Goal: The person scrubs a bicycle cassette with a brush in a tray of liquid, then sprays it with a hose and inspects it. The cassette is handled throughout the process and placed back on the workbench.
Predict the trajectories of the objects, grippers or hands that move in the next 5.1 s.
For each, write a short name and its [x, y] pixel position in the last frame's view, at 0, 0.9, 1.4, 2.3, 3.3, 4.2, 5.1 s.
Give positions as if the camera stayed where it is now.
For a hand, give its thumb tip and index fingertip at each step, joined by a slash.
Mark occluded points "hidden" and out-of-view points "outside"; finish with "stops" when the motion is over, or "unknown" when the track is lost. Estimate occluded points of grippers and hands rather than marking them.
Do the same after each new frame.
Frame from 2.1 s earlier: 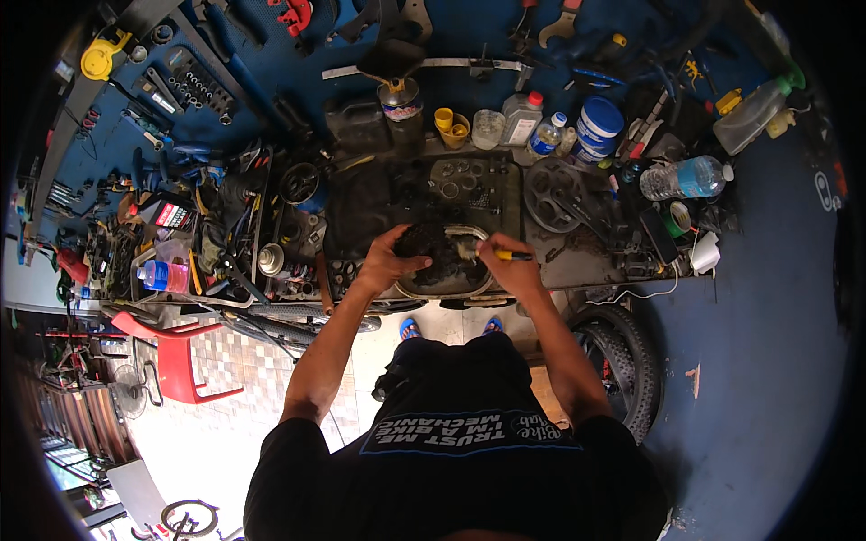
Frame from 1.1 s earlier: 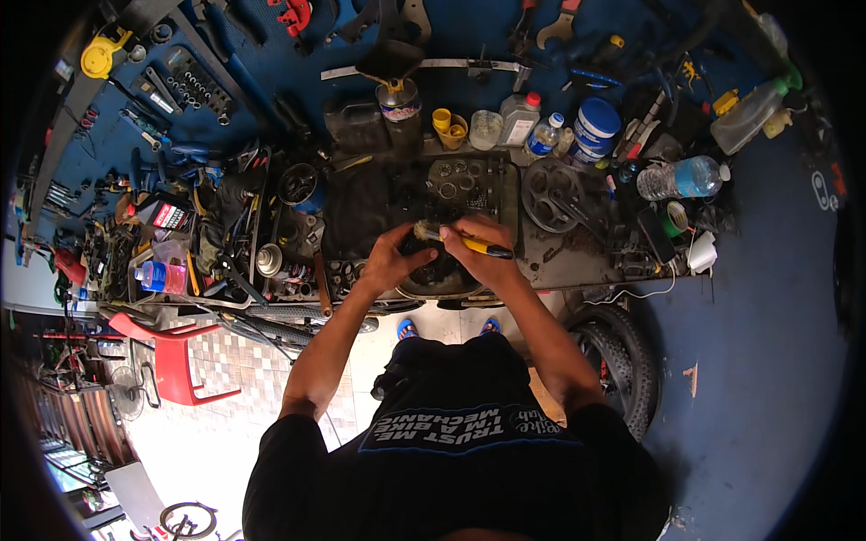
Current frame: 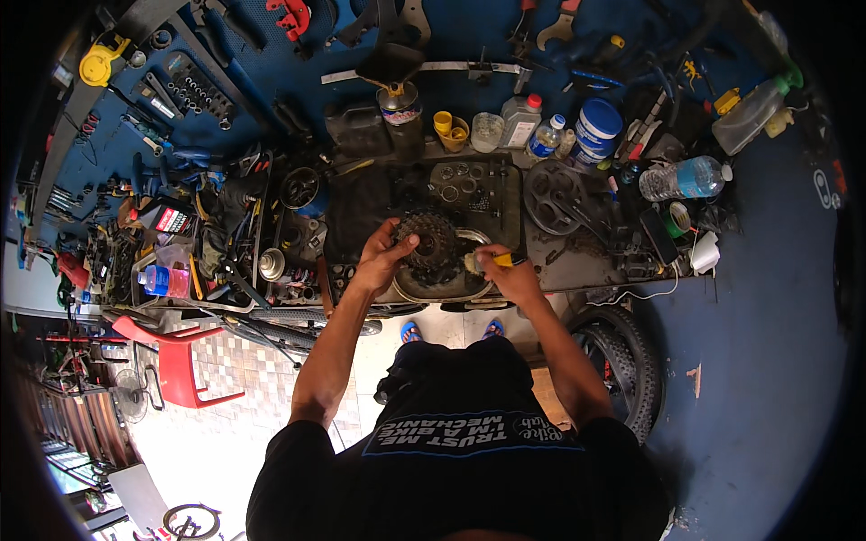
dark metal bicycle cassette: [426, 242] [423, 257] [427, 252] [430, 249] [423, 249] [422, 263] [418, 255]
yellow-handled brush: [495, 260] [479, 239] [479, 234] [478, 255] [480, 267] [455, 254] [479, 238]
left hand: [413, 236]/[408, 219] [430, 263]/[420, 247] [432, 256]/[424, 236] [423, 272]/[447, 248] [411, 244]/[412, 231] [422, 259]/[409, 242] [419, 258]/[411, 229]
right hand: [478, 256]/[479, 253] [455, 229]/[466, 238] [462, 219]/[467, 236] [454, 245]/[456, 257] [464, 267]/[469, 259] [440, 245]/[450, 244] [461, 234]/[467, 242]

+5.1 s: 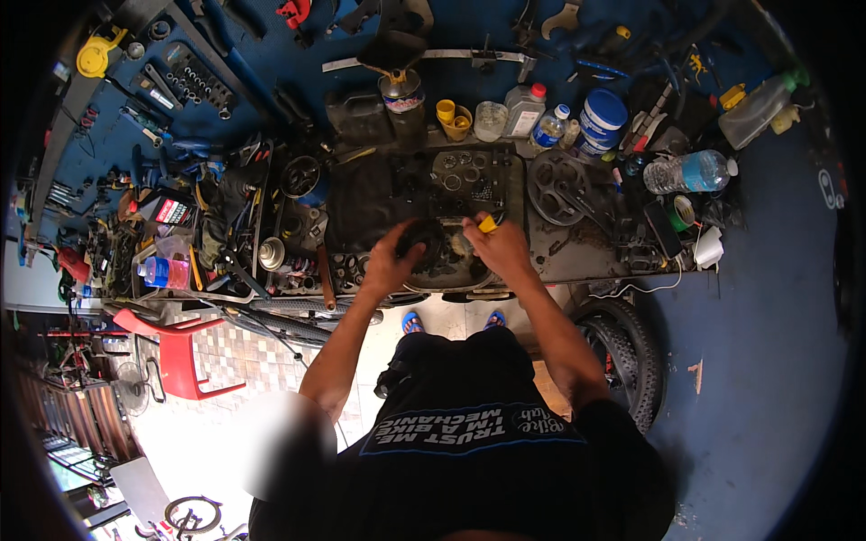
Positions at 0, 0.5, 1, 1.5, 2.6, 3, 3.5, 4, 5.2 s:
yellow-handled brush: [483, 227] [492, 257] [461, 236] [463, 235] [489, 249] [490, 264] [463, 243] stops
left hand: [422, 247]/[414, 218] [412, 240]/[396, 222] [422, 245]/[419, 214] [432, 237]/[431, 204] [416, 232]/[407, 221] [427, 248]/[419, 226] [425, 251]/[409, 239] [434, 251]/[422, 228] [426, 250]/[416, 235]
right hand: [465, 223]/[471, 231] [477, 252]/[486, 252] [445, 227]/[456, 228] [445, 231]/[454, 232] [472, 250]/[474, 239] [475, 259]/[485, 257] [445, 237]/[452, 235] [440, 239]/[450, 237] [452, 227]/[462, 239]

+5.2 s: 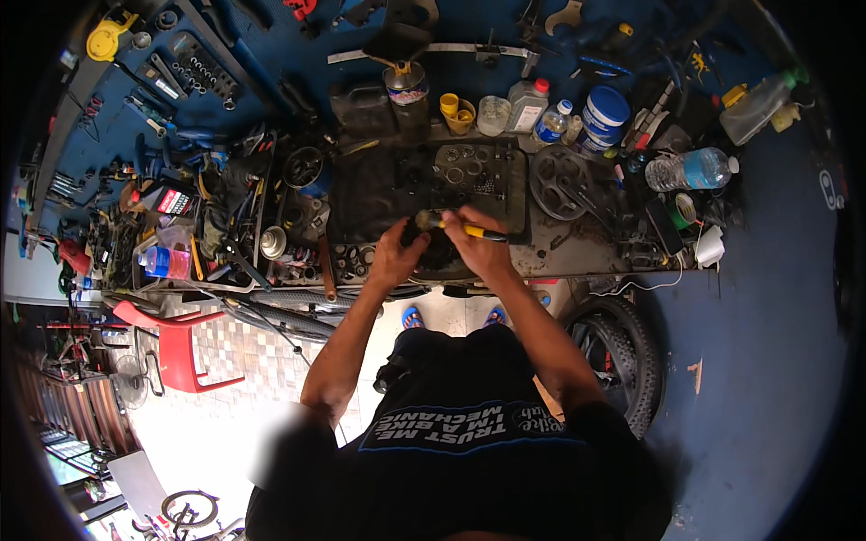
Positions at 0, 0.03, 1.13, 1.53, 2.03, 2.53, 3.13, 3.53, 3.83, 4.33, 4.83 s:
yellow-handled brush: [464, 229] [470, 226] [493, 226] [481, 261] [476, 224] [466, 225] [486, 251] [466, 235] [472, 225] [491, 236] [486, 232]
left hand: [426, 238]/[416, 224] [426, 239]/[415, 224] [423, 230]/[414, 206] [410, 225]/[403, 209] [424, 239]/[416, 216] [419, 234]/[413, 211] [426, 242]/[424, 208] [426, 243]/[425, 210] [427, 243]/[426, 211] [415, 228]/[403, 214] [420, 234]/[416, 219]
right hand: [453, 215]/[462, 228] [456, 215]/[467, 228] [474, 213]/[485, 229] [468, 260]/[475, 246] [457, 213]/[467, 224] [447, 222]/[458, 223] [469, 247]/[482, 252] [447, 221]/[460, 227] [446, 216]/[461, 223] [468, 233]/[474, 238] [460, 223]/[467, 225]

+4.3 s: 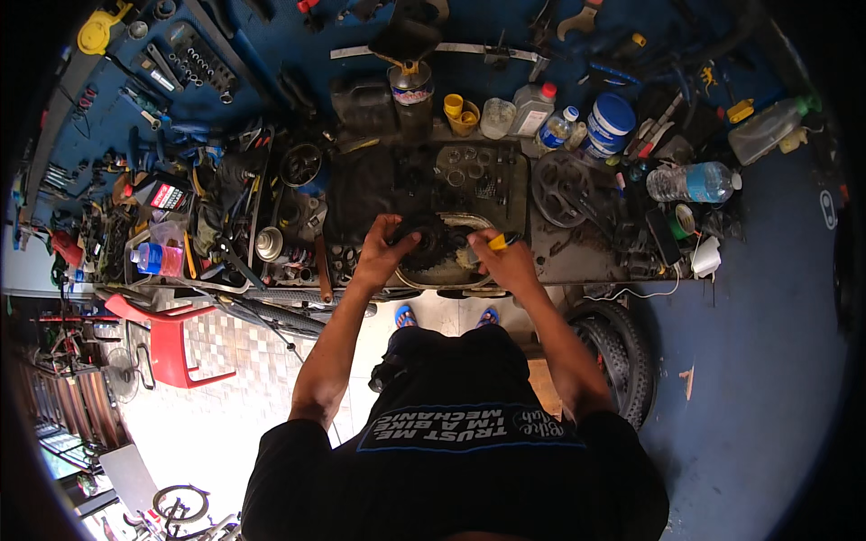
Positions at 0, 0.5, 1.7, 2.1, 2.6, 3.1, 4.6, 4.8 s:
yellow-handled brush: [492, 245] [489, 242] [492, 250] [500, 248] [468, 238] [468, 243] [494, 249] [474, 246]
left hand: [417, 234]/[404, 220] [422, 241]/[417, 224] [415, 236]/[414, 223] [425, 242]/[424, 226] [429, 247]/[416, 222] [433, 250]/[425, 222] [432, 255]/[432, 222] [434, 252]/[431, 218]
right hand: [470, 241]/[475, 246] [464, 233]/[470, 234] [474, 247]/[476, 243] [480, 239]/[486, 246] [448, 230]/[458, 232] [450, 233]/[458, 233] [476, 247]/[482, 244] [458, 241]/[462, 233]

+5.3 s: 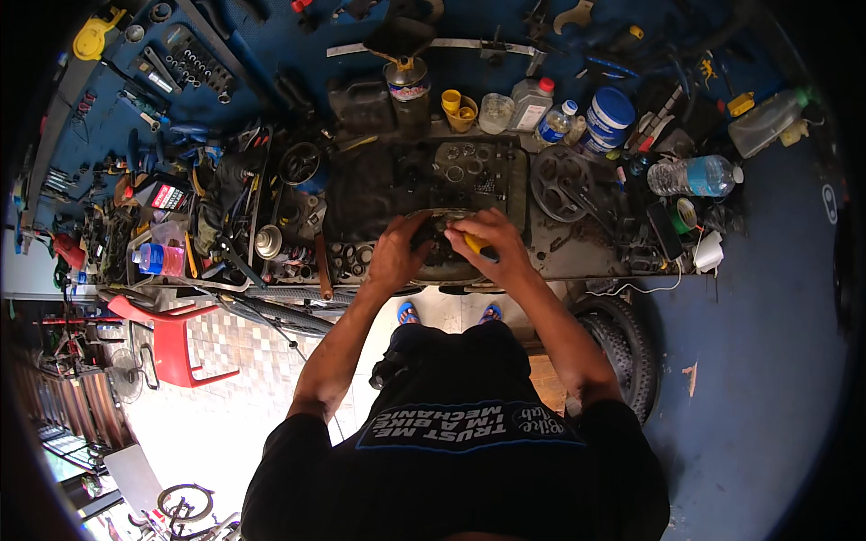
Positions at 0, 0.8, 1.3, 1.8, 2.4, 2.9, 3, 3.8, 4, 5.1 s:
yellow-handled brush: [468, 241] [493, 227] [484, 263] [489, 247] [455, 248] [494, 227] [498, 237] [481, 241] [479, 228] [497, 258]
left hand: [427, 245]/[426, 214] [418, 241]/[413, 211] [420, 233]/[412, 207] [424, 241]/[417, 208] [427, 243]/[422, 212] [421, 233]/[411, 205] [417, 228]/[404, 204] [429, 246]/[419, 213] [432, 245]/[423, 212] [413, 259]/[422, 226]
right hand: [447, 242]/[449, 230] [474, 219]/[476, 223] [470, 267]/[480, 250] [472, 241]/[482, 241] [436, 240]/[444, 233] [475, 220]/[484, 224] [477, 229]/[484, 234] [461, 238]/[468, 232] [453, 231]/[461, 226] [483, 255]/[490, 251]

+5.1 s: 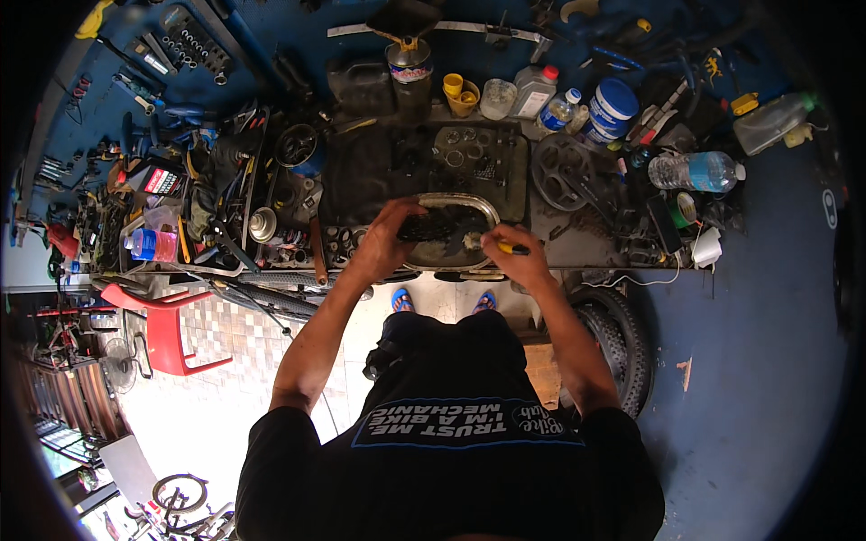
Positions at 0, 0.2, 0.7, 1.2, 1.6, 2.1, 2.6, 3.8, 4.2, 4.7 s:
yellow-handled brush: [497, 245] [506, 224] [484, 229] [484, 237] [493, 228] [492, 225] [487, 236] [488, 240] [491, 235] [502, 225]
left hand: [410, 243]/[421, 210] [413, 245]/[421, 212] [424, 250]/[426, 221] [417, 243]/[427, 216] [423, 245]/[426, 217] [432, 247]/[430, 218] stops
right hand: [483, 241]/[489, 238] [487, 217]/[492, 220] [469, 224]/[476, 224] [459, 230]/[466, 228] [475, 228]/[480, 225] [471, 220]/[481, 222] [465, 227]/[474, 230] [467, 234]/[475, 232] [464, 230]/[472, 231] [484, 218]/[488, 220]

